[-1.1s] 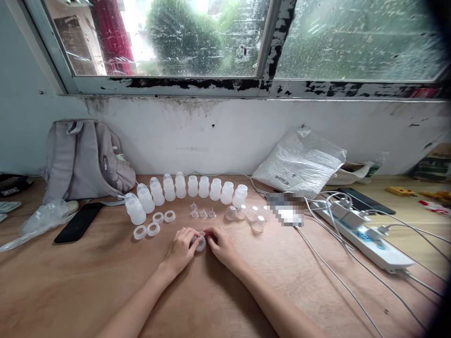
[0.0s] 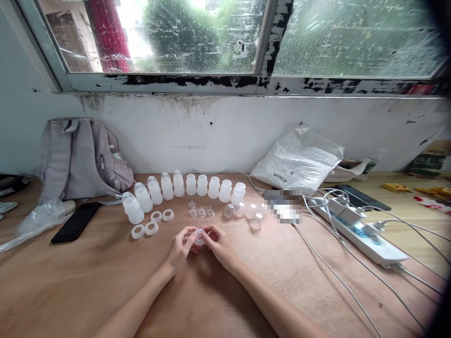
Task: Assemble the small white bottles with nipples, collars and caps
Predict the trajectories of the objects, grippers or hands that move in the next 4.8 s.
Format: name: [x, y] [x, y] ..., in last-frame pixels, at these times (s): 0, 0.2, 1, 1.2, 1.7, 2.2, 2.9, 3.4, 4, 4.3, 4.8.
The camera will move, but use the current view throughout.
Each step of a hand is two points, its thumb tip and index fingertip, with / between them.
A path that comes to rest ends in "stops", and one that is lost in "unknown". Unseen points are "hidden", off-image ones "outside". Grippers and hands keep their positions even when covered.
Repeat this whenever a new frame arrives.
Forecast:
left hand: [197, 232]/[199, 232] [200, 235]/[200, 234] [200, 237]/[199, 232] [199, 238]/[198, 231] [198, 238]/[198, 232] [197, 239]/[199, 232] [198, 240]/[200, 234] [201, 245]/[203, 233] [201, 243]/[200, 232] [197, 240]/[200, 233] [197, 241]/[200, 232]

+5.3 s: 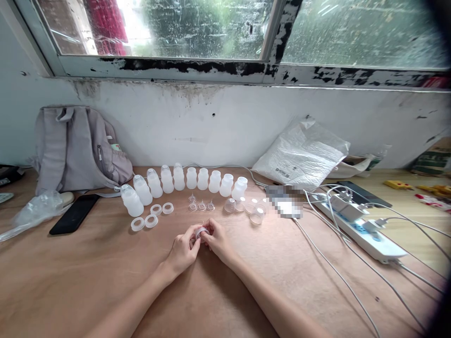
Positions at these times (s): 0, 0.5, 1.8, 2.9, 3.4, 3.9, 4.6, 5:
white collar ring: [202, 232] [203, 232] [194, 230] [215, 210] [213, 211] [212, 212] [215, 210] [212, 218]
clear silicone nipple: [202, 231] [203, 231] [197, 229] [215, 206] [214, 207] [213, 208] [219, 211] [218, 217]
small white bottle: [191, 178] [191, 178] [191, 178] [194, 180] [191, 180] [196, 216] [197, 219] [198, 224]
left hand: [200, 239]/[204, 227] [201, 240]/[204, 228] [196, 226]/[200, 227] [192, 175]/[191, 167] [191, 180]/[191, 180] [192, 214]/[192, 208] [198, 226]/[194, 209] [199, 232]/[200, 216]
right hand: [203, 233]/[204, 231] [205, 233]/[205, 231] [201, 228]/[204, 236] [222, 213]/[221, 214] [221, 213]/[220, 214] [220, 213]/[220, 215] stops

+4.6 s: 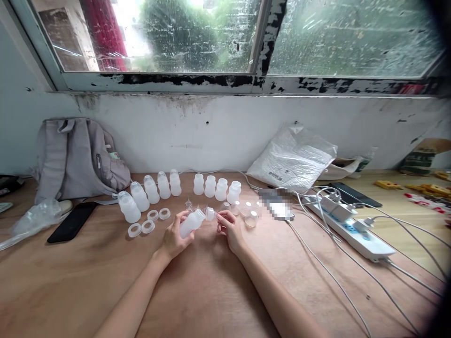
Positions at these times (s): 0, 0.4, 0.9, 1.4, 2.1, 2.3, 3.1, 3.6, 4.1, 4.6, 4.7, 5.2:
white collar ring: [209, 214] [207, 221] [208, 224] [208, 226] [208, 219] [207, 217] [214, 226] [212, 225] [209, 219] [212, 222] [212, 221] [211, 225]
clear silicone nipple: [214, 215] [212, 220] [213, 223] [214, 225] [212, 215] [212, 213] hidden hidden [214, 214] [217, 219] [218, 219] [216, 223]
small white bottle: [192, 223] [192, 228] [193, 229] [193, 231] [196, 234] [197, 229] [208, 238] [206, 237] [198, 228] stops
clear bottle cap: [251, 220] [251, 220] [251, 220] [251, 220] [251, 220] [251, 220] [251, 220] [251, 220] [251, 217] [222, 218] [221, 219] [217, 224]
left hand: [193, 230]/[189, 213] [194, 235]/[195, 220] [192, 236]/[196, 221] [195, 238]/[198, 223] [200, 228]/[205, 226] [205, 235]/[201, 220] [212, 245]/[210, 227] [209, 242]/[207, 224] [203, 235]/[197, 220] [202, 234]/[197, 223] stops
right hand: [218, 215]/[219, 217] [217, 218]/[217, 220] [216, 218]/[218, 223] [216, 217]/[222, 229] [213, 222]/[208, 214] [211, 221]/[210, 218] [212, 220]/[213, 222] [211, 220]/[211, 221] [246, 211]/[248, 211] [226, 211]/[224, 214] [224, 212]/[223, 216] [221, 217]/[221, 221]

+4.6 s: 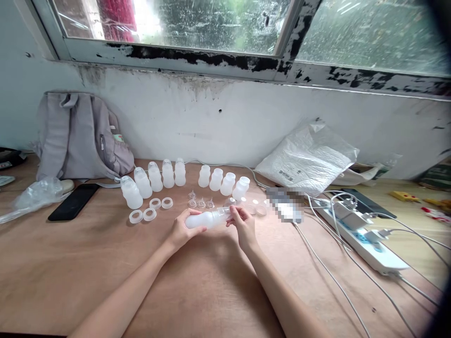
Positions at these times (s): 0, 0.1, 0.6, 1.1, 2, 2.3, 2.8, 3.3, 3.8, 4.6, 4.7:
white collar ring: [217, 217] [218, 216] [216, 220] [215, 222] [213, 217] [219, 208] [206, 208] [201, 177] [193, 168] stops
clear silicone nipple: [223, 215] [224, 214] [222, 219] [220, 222] [220, 216] [225, 206] [207, 202] [202, 170] [194, 163] stops
small white bottle: [199, 221] [199, 221] [199, 222] [198, 225] [198, 221] [206, 216] [204, 218] [200, 190] [192, 177] stops
clear bottle cap: [228, 214] [227, 214] [222, 219] [219, 222] [219, 217] [224, 206] [207, 203] [202, 171] [194, 164] stops
left hand: [206, 228]/[201, 216] [206, 228]/[200, 216] [205, 229]/[200, 217] [205, 232]/[198, 222] [202, 226]/[200, 213] [203, 227]/[203, 214] [210, 230]/[201, 208] [207, 177]/[203, 169] [198, 169]/[196, 163] [192, 180]/[195, 176] [185, 195]/[187, 189]
right hand: [233, 207]/[230, 210] [232, 208]/[229, 212] [228, 213]/[227, 217] [226, 215]/[225, 219] [225, 213]/[218, 210] [233, 213]/[224, 206] [230, 213]/[223, 210] [228, 214]/[225, 211] [226, 215]/[224, 211] [220, 221]/[215, 220] [221, 220]/[215, 219]

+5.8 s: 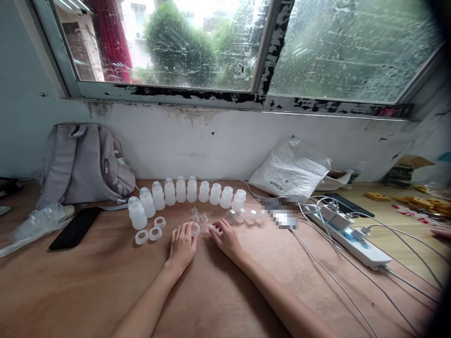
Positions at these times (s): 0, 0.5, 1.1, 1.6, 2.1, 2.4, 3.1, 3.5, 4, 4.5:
white collar ring: [194, 229] [206, 233] [209, 235] [209, 236] [212, 240] [212, 242] [211, 242] [212, 244] [211, 240] [206, 243]
clear silicone nipple: [209, 228] [211, 234] [211, 235] [210, 235] [212, 240] [212, 241] [212, 241] [213, 243] [211, 240] [206, 242]
left hand: [196, 234]/[196, 224] [207, 242]/[207, 226] [209, 242]/[207, 228] [207, 234]/[210, 230] [209, 237]/[214, 234] [209, 239]/[214, 235] [208, 239]/[213, 234] [210, 241]/[214, 234] [207, 236]/[213, 232] [207, 239]/[210, 237]
right hand: [212, 228]/[212, 228] [210, 236]/[211, 232] [213, 236]/[213, 229] [212, 233]/[212, 234] [210, 237]/[212, 238] [210, 239]/[215, 239] [212, 240]/[217, 241] [212, 241]/[216, 241] [212, 237]/[214, 238] [210, 239]/[212, 243]

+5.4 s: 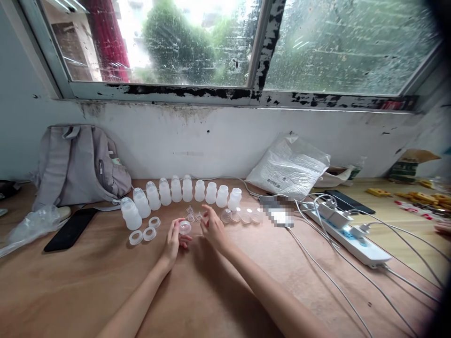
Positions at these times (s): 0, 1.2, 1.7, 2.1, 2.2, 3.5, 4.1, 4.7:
white collar ring: [185, 227] [192, 229] [194, 229] [195, 233] [195, 233] stops
small white bottle: [199, 191] [210, 235] [212, 231] [209, 237] [209, 236] [211, 238] [209, 246] [208, 247]
left hand: [179, 221]/[185, 221] [191, 231]/[190, 225] [188, 227]/[190, 225] [191, 228]/[191, 232] [191, 228]/[191, 232] [191, 229]/[190, 223] [194, 234]/[196, 226] [193, 232]/[195, 224]
right hand: [204, 219]/[202, 206] [210, 228]/[212, 216] [211, 237]/[211, 220] [212, 242]/[204, 226] [211, 242]/[205, 226] [208, 238]/[208, 232] [208, 238]/[203, 247] [207, 236]/[199, 246]

